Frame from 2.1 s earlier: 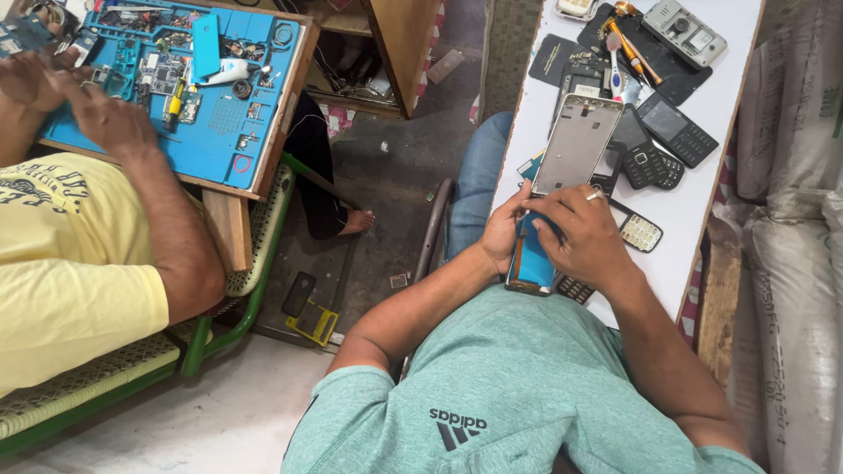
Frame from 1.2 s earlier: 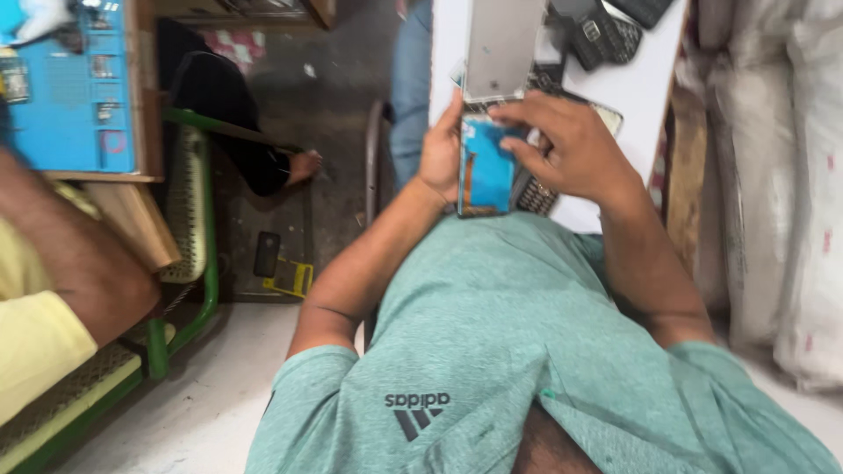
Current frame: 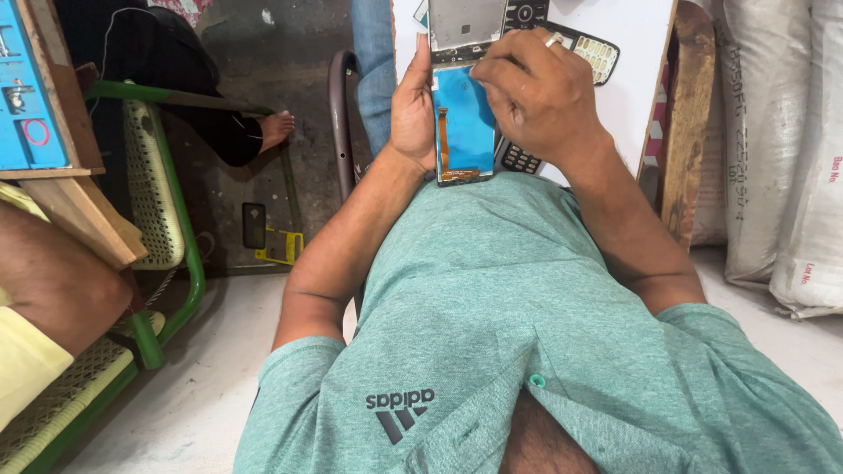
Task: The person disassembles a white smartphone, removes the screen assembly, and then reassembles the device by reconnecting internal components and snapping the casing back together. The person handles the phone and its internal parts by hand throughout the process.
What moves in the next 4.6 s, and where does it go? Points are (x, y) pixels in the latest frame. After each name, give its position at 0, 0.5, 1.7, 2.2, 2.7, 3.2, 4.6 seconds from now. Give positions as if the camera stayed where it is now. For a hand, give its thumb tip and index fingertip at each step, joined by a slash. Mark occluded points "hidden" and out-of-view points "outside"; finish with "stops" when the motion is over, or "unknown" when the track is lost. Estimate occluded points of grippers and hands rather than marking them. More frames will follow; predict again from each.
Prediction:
white smartphone frame with metal plate: (466, 21) (450, 19) (455, 22) (455, 24) (454, 18) (428, 15) (419, 12)
blue-backed phone screen with orange flex cable: (464, 124) (458, 116) (455, 112) (455, 111) (457, 109) (443, 104) (439, 100)
left hand: (418, 40)/(479, 38) (401, 33)/(477, 12) (406, 34)/(480, 15) (407, 36)/(476, 16) (404, 36)/(474, 12) (383, 34)/(449, 4) (377, 30)/outside
right hand: (489, 77)/(482, 77) (499, 102)/(497, 94) (449, 125)/(448, 118) (438, 122)/(448, 120) (443, 130)/(444, 128) (447, 166)/(454, 159) (458, 184)/(460, 176)

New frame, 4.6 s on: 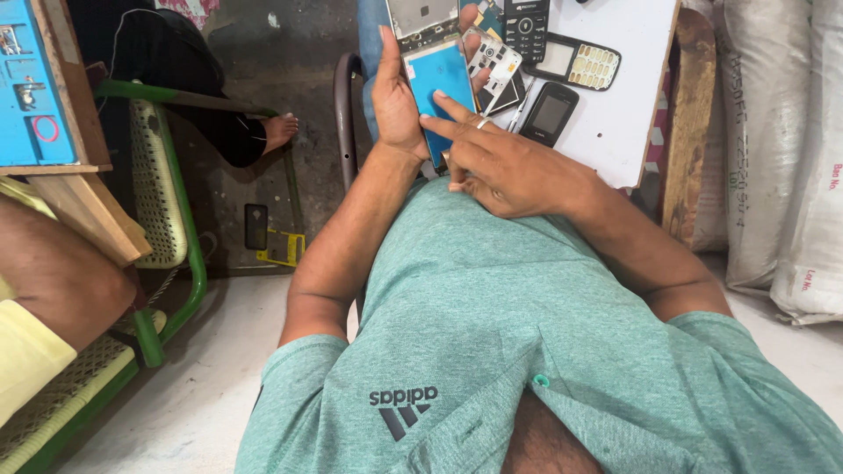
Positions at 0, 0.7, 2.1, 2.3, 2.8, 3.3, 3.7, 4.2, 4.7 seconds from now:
white smartphone frame with metal plate: (423, 16) outside (425, 13) (425, 20) (429, 23) outside outside outside outside
left hand: (382, 33)/(446, 2) (361, 22)/outside (378, 30)/(451, 2) (374, 31)/(451, 4) (375, 33)/(454, 7) (371, 26)/outside (375, 32)/outside (374, 34)/(449, 4) (379, 33)/(452, 2)
right hand: (461, 185)/(463, 178) (456, 198)/(453, 181) (471, 131)/(480, 90) (473, 150)/(494, 82) (471, 162)/(470, 110) (476, 186)/(463, 149) (446, 182)/(447, 174) (461, 161)/(459, 150) (454, 167)/(463, 160)

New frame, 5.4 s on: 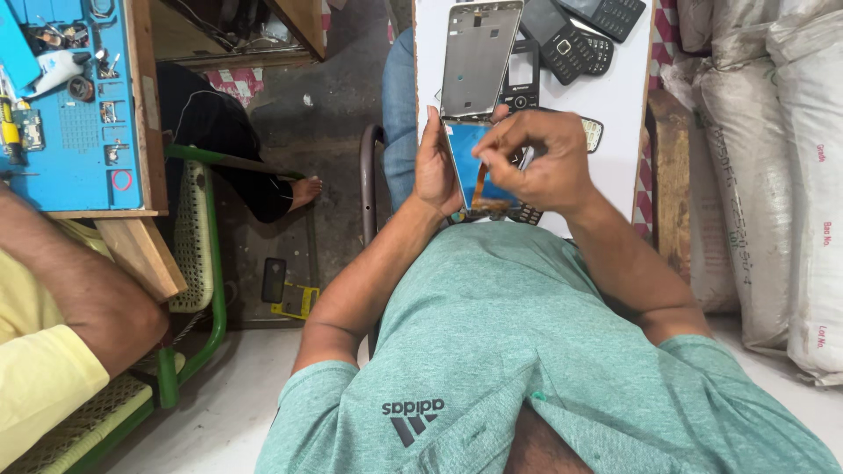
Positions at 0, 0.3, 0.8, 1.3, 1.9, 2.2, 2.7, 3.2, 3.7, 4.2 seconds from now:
white smartphone frame with metal plate: (477, 59) (473, 58) (486, 63) (481, 45) (460, 37) (458, 39) (500, 56) (509, 62) (509, 63) (513, 70)
blue-backed phone screen with orange flex cable: (474, 163) (478, 150) (507, 129) (501, 110) (493, 127) (486, 128) (495, 136) (505, 125) (511, 130) (519, 134)
left hand: (427, 109)/(480, 92) (426, 109)/(478, 96) (434, 105)/(493, 96) (432, 100)/(489, 88) (428, 97)/(480, 81) (428, 96)/(481, 79) (451, 102)/(504, 94) (453, 110)/(503, 102) stops
right hand: (487, 152)/(500, 159) (489, 116)/(504, 108) (516, 52)/(535, 49) (528, 48)/(548, 42) (535, 103)/(526, 104) (520, 126)/(519, 111) (534, 102)/(537, 93) (554, 72)/(552, 66) (566, 49)/(599, 31) (586, 43)/(597, 36)

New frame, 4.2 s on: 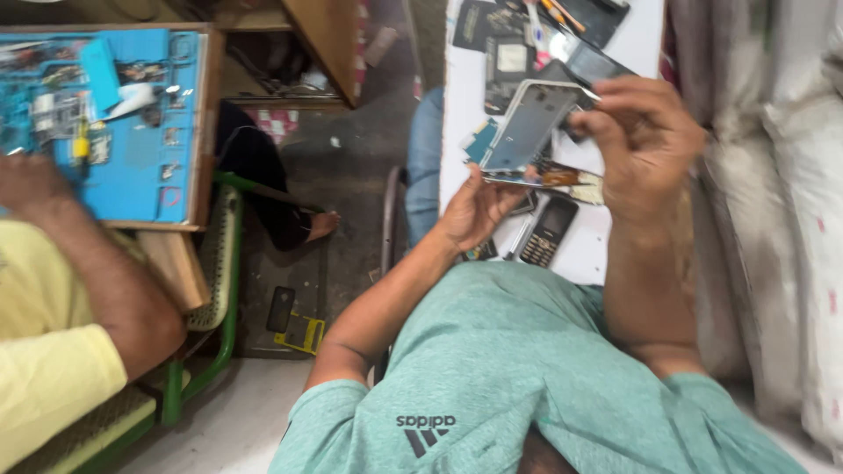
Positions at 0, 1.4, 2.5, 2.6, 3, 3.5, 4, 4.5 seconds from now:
white smartphone frame with metal plate: (529, 128) (528, 138) (530, 142) (531, 143) (532, 130) (541, 135) (543, 141) (539, 147)
blue-backed phone screen with orange flex cable: (533, 182) (530, 188) (532, 204) (531, 205) (527, 193) (533, 199) (537, 191) (538, 193)
right hand: (595, 109)/(604, 104) (539, 118)/(552, 114) (541, 126)/(547, 114) (555, 121)/(555, 112) (608, 167)/(616, 162) (570, 209)/(554, 185) (572, 184)/(557, 149) (563, 188)/(555, 140)

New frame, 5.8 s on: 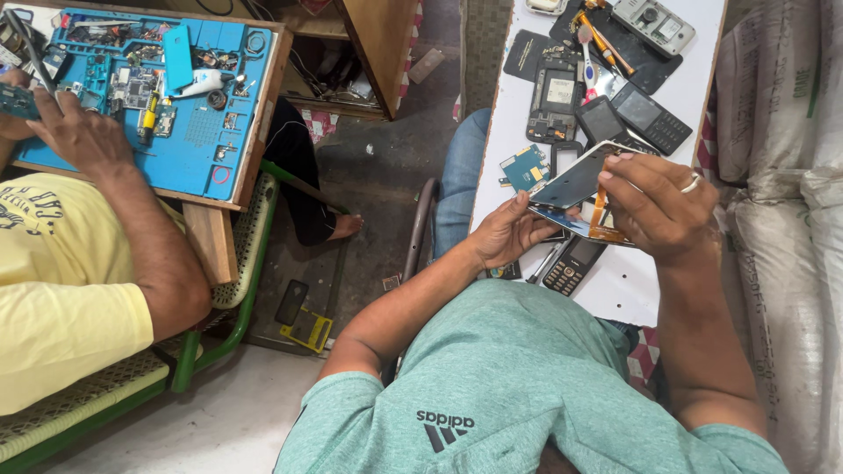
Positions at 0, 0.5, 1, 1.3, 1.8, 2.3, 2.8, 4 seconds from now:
white smartphone frame with metal plate: (580, 178) (577, 177) (581, 181) (580, 180) (581, 182) (577, 183) (576, 184) (574, 199)
right hand: (607, 174)/(606, 175) (601, 175)/(608, 175) (589, 184)/(603, 190) (590, 180)/(603, 187) (595, 180)/(609, 182) (587, 185)/(601, 186) (589, 176)/(602, 178) (595, 211)/(602, 209)

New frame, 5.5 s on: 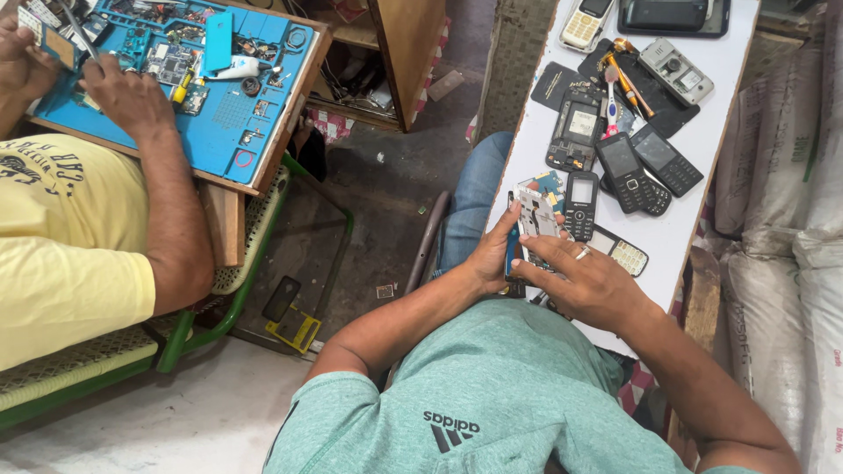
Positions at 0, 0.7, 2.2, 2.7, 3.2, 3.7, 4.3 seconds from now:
white smartphone frame with metal plate: (537, 226) (536, 237) (545, 235) (524, 210) (534, 220) (535, 224) (540, 224)
left hand: (512, 200)/(538, 185) (509, 212)/(542, 203) (521, 210)/(537, 185) (492, 193)/(509, 170) (497, 206)/(516, 167) (510, 217)/(527, 180) (515, 220)/(532, 187)
right hand: (547, 282)/(517, 263) (568, 264)/(553, 245) (546, 271)/(544, 263) (565, 283)/(573, 272) (567, 284)/(568, 279) (546, 279)/(543, 265) (552, 282)/(546, 268)

